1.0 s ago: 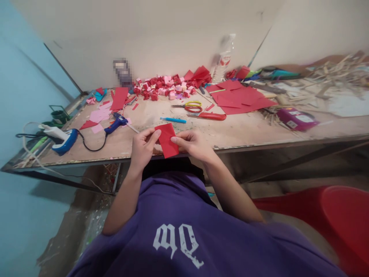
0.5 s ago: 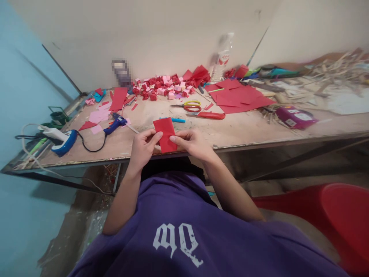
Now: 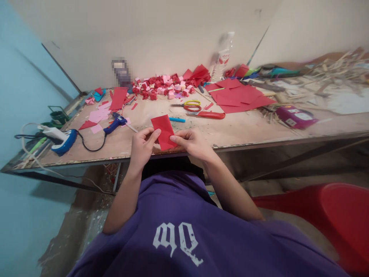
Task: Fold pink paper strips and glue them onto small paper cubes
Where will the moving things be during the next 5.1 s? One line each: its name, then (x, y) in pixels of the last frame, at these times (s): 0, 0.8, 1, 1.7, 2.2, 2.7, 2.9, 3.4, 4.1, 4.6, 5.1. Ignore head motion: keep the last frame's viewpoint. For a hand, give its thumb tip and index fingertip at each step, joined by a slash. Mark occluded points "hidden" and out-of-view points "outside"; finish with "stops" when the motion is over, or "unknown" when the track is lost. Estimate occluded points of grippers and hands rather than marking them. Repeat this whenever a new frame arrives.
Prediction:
small red paper square: (164, 132) (163, 126) (164, 127) (166, 129) (168, 132) (169, 137) (170, 138) (171, 140) (166, 132) stops
left hand: (161, 128)/(160, 138) (162, 130)/(161, 140) (163, 130)/(160, 141) (164, 132)/(162, 142) (167, 133)/(164, 142) (168, 135)/(165, 144) (169, 137)/(166, 145) (170, 139)/(167, 145) (166, 133)/(165, 139) (166, 135)/(166, 136) (158, 130)/(156, 135)
right hand: (168, 138)/(168, 144) (167, 138)/(168, 142) (167, 138)/(169, 143) (167, 138)/(169, 141) (169, 134)/(171, 141) (170, 132)/(171, 140) (171, 131)/(171, 139) (175, 127)/(173, 133) (171, 131)/(177, 131) (168, 142)/(162, 124) (172, 132)/(167, 130)

